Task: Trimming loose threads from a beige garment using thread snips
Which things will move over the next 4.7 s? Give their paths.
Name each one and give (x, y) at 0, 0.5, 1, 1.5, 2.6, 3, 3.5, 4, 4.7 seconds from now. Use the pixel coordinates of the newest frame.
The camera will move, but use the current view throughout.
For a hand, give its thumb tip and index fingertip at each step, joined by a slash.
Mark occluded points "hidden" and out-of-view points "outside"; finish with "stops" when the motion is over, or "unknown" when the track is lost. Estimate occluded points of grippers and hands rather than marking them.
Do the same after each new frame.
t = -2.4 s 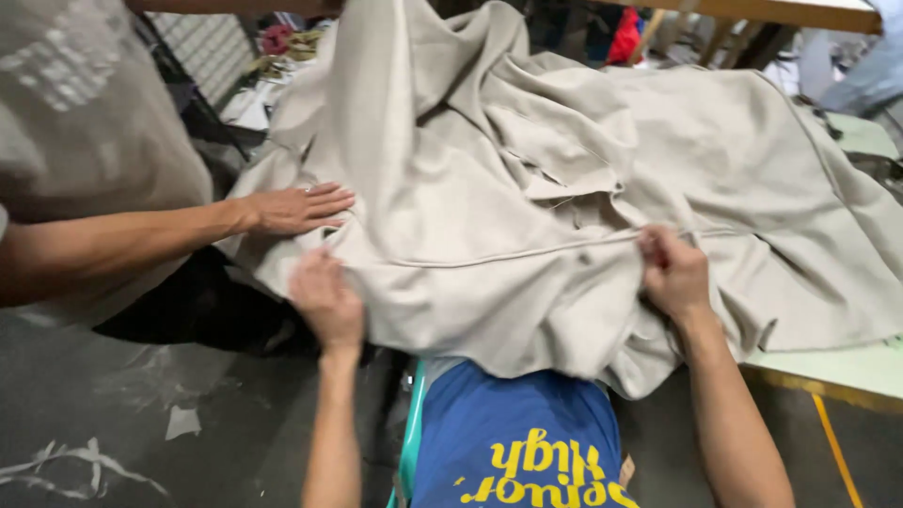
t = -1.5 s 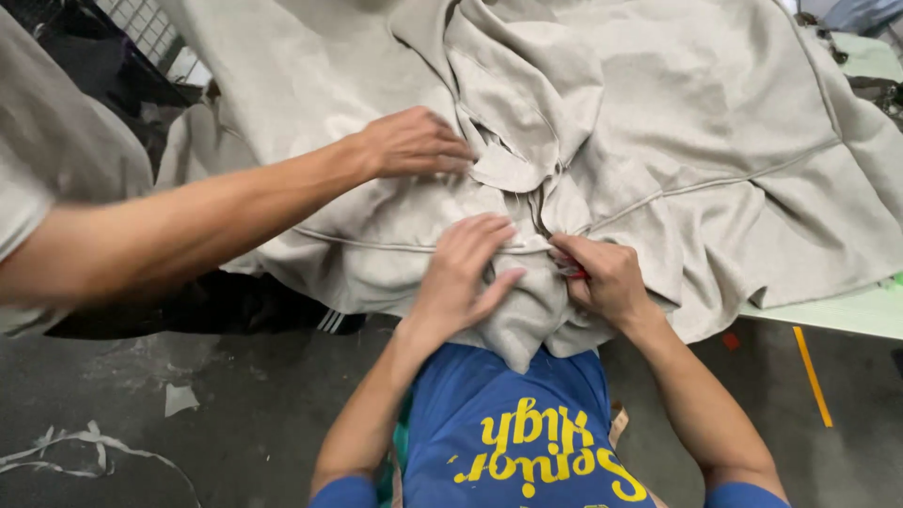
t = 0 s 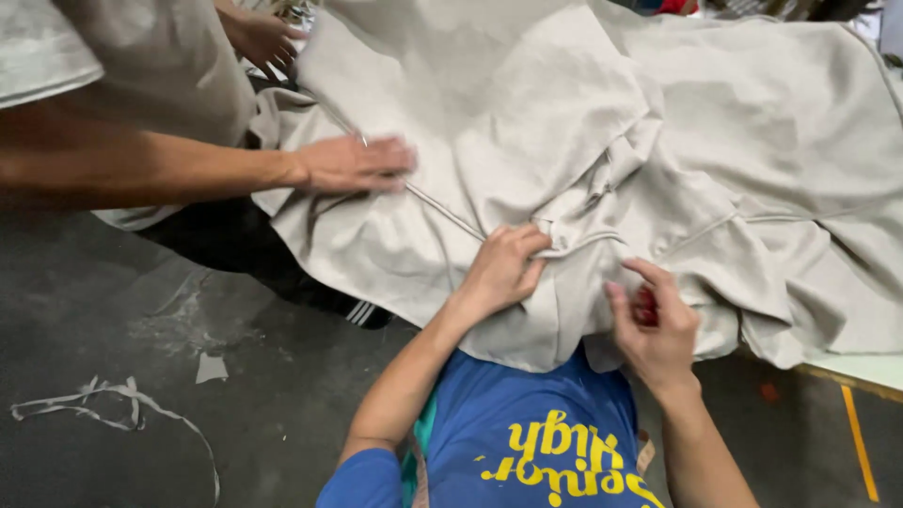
red thread snips: (645, 303) (619, 280) (633, 265) (618, 288) (674, 268) (683, 277) (685, 276) (684, 280) (618, 388)
left hand: (545, 260)/(553, 251) (536, 261)/(545, 248) (560, 253)/(558, 245) (564, 258)/(565, 257) (549, 214)/(548, 208) (550, 215)/(547, 210) (551, 214)/(549, 208) (550, 212)/(552, 201) (551, 207)/(550, 200)
right hand: (610, 285)/(625, 261) (599, 272)/(605, 266) (614, 257)/(621, 252) (574, 272)/(590, 263) (635, 259)/(652, 244) (641, 260)/(652, 254) (649, 258)/(655, 255) (651, 257)/(655, 256) (583, 370)/(585, 368)

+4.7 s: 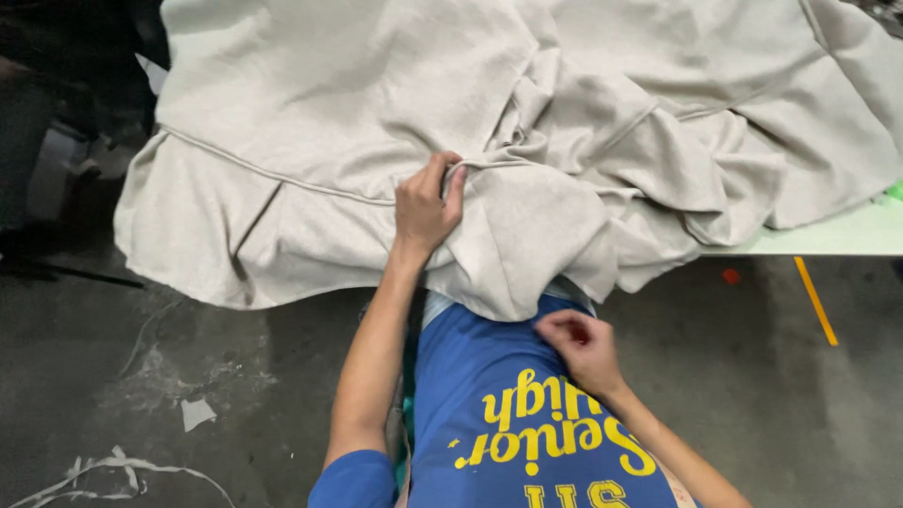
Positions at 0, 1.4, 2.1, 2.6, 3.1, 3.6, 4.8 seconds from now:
beige fabric garment: (494, 134) (479, 138) (494, 133) (490, 126) (450, 118) (452, 102) (489, 149)
red thread snips: (576, 333) (581, 334) (575, 321) (715, 147) (669, 200) (630, 244) (621, 312)
left hand: (462, 170)/(459, 163) (459, 171)/(455, 165) (477, 186)/(483, 168) (453, 201)/(473, 182) (488, 226)/(490, 218) (572, 230)/(568, 220) (540, 210)/(548, 204)
right hand: (538, 325)/(541, 323) (554, 309)/(547, 293) (558, 329)/(553, 303) (662, 152)/(705, 101) outside (594, 247)/(614, 221) (633, 292)/(594, 295)

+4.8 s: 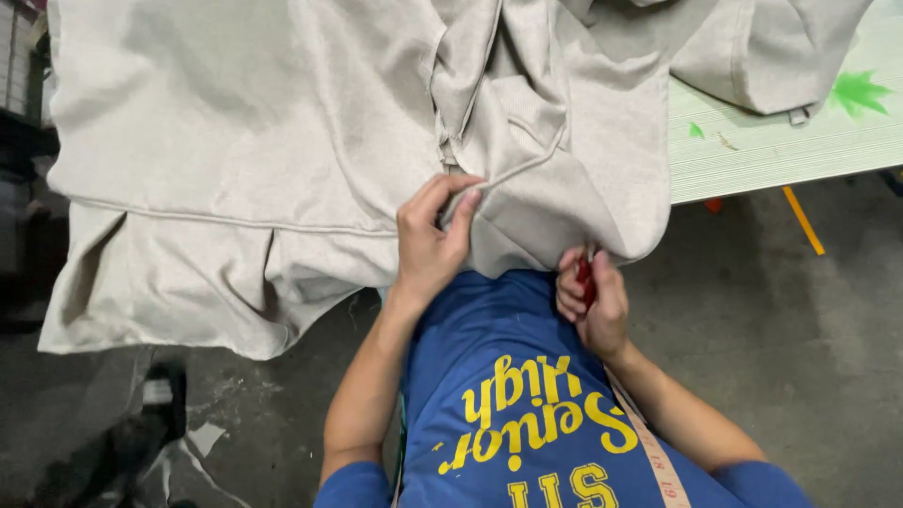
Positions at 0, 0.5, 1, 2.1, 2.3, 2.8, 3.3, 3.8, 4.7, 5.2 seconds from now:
beige fabric garment: (409, 134) (419, 136) (413, 145) (400, 128) (404, 132) (362, 111) (348, 102) (375, 65) (425, 81) (423, 83)
red thread snips: (587, 278) (532, 285) (504, 275) (609, 246) (625, 180) (516, 26) (615, 128) (607, 196) (774, 198) (748, 210)
left hand: (477, 191)/(485, 184) (499, 211)/(500, 196) (490, 213)/(494, 197) (513, 164)/(512, 174) (540, 91)/(517, 101) (371, 65)/(379, 65) (399, 90)/(430, 112) (488, 144)/(481, 149) (559, 169)/(517, 167) (564, 221)/(543, 206)
right hand: (596, 256)/(558, 264) (541, 259)/(505, 260) (522, 237)/(489, 257) (605, 238)/(600, 222) (592, 177)/(630, 156) (509, 33)/(506, 5) (584, 121)/(586, 130) (579, 185)/(583, 198) (716, 179)/(725, 198) (722, 194)/(726, 217)

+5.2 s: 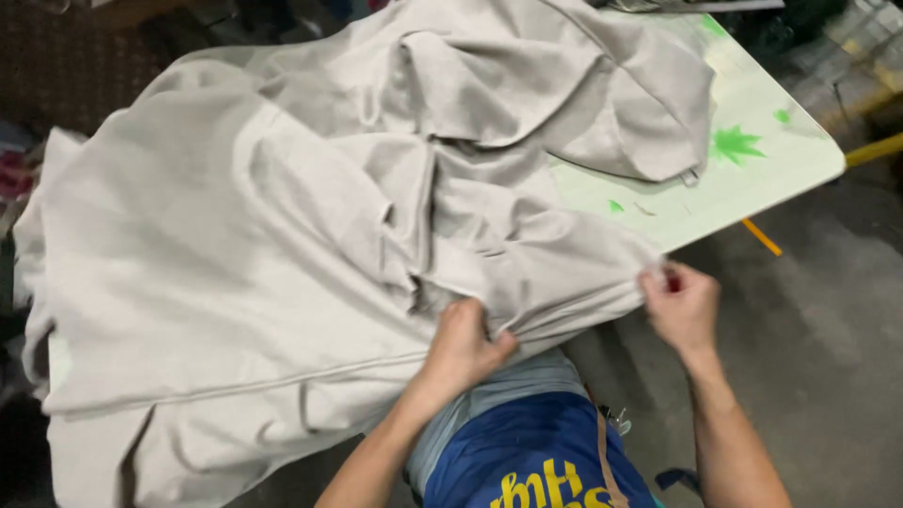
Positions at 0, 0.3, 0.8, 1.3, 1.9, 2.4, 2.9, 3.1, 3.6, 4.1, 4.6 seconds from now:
beige fabric garment: (360, 240) (355, 248) (354, 246) (346, 254) (361, 257) (364, 259) (356, 257) (358, 249) (342, 255) (342, 252) (374, 241)
red thread snips: (672, 281) (662, 253) (561, 329) (528, 362) (507, 369) (507, 366) (522, 363) (553, 334) (547, 300) (551, 278) (553, 306)
left hand: (511, 336)/(490, 324) (507, 308)/(491, 304) (513, 315)/(497, 326) (485, 324)/(477, 320) (483, 327)/(463, 344) (484, 330)/(474, 336) (480, 326)/(464, 342) (484, 317)/(475, 313) (484, 308)/(473, 316) (454, 323)/(438, 334) (500, 334)/(499, 318)
right hand: (646, 270)/(655, 290) (643, 250)/(657, 261) (532, 326)/(527, 329) (542, 346)/(503, 363) (518, 347)/(485, 371) (519, 346)/(486, 370) (536, 348)/(508, 368) (536, 330)/(539, 309) (509, 297)/(520, 303) (517, 284)/(529, 282) (528, 295)/(531, 296)

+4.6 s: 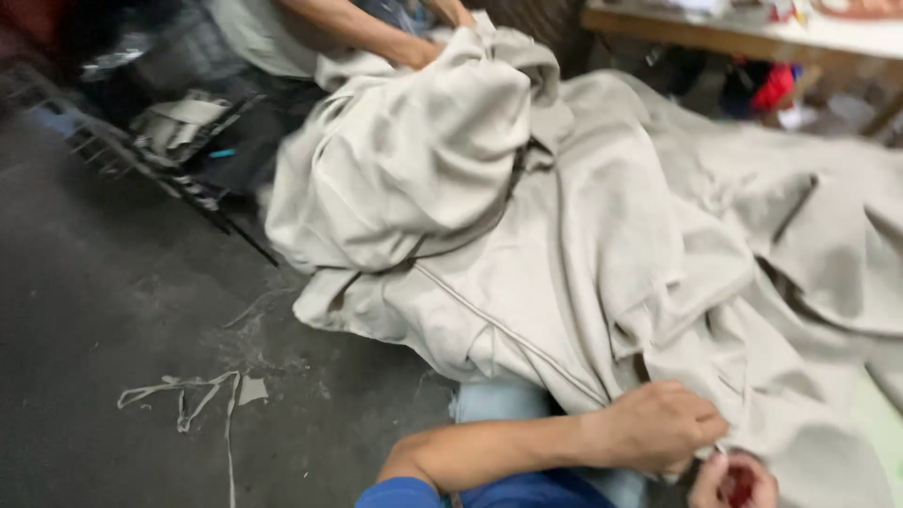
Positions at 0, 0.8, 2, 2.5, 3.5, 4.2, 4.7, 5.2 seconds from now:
beige fabric garment: (635, 282) (689, 330) (690, 336) (682, 327) (679, 332) (685, 316) stops
red thread snips: (736, 484) (668, 497) (670, 484) (718, 496) (677, 492) (681, 493) (682, 490) outside
left hand: (690, 450)/(705, 438) (702, 448)/(710, 443) (703, 445)/(711, 442) (716, 456)/(705, 441) (708, 442)/(712, 441) (711, 441)/(716, 442) (709, 441)/(715, 440) (689, 423)/(676, 395)
right hand: (718, 449)/(720, 454) (699, 496)/(655, 475) (694, 481)/(659, 465) (700, 463)/(706, 454) (701, 489)/(656, 474) (706, 486)/(663, 471) (709, 483)/(668, 471) outside

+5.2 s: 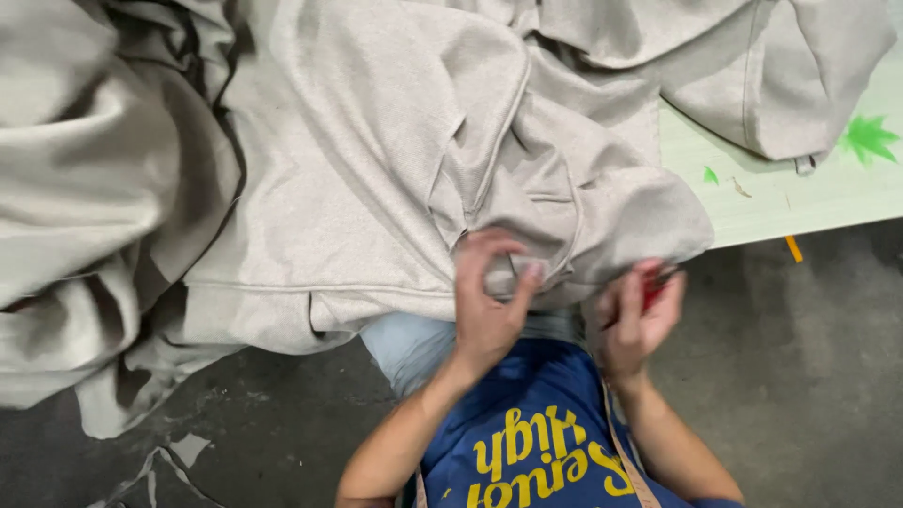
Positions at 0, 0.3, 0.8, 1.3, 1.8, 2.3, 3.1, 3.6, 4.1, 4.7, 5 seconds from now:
beige fabric garment: (473, 155) (455, 140) (453, 135) (450, 158) (452, 158) (456, 159) (456, 163) (450, 161) (450, 158) (457, 150) (474, 119)
red thread snips: (653, 288) (723, 240) (667, 85) (553, 260) (592, 258) (575, 291) (552, 282) (552, 274) (579, 266) (566, 286) (581, 169)
left hand: (533, 265)/(511, 244) (530, 240)/(521, 222) (453, 184)/(442, 157) (495, 233)/(467, 185) (514, 260)/(493, 247) (545, 255)/(516, 221) (550, 265)/(527, 241) (546, 262)/(525, 237) (543, 263)/(511, 227) (551, 211)/(518, 211) (497, 91)/(491, 84)
right hand: (642, 278)/(637, 274) (680, 222)/(719, 210) (666, 102)/(670, 89) (513, 247)/(523, 235) (555, 234)/(561, 236) (583, 273)/(551, 274) (567, 265)/(530, 284) (567, 267)/(537, 287) (539, 253)/(547, 244) (560, 281)/(561, 267) (564, 160)/(576, 155)

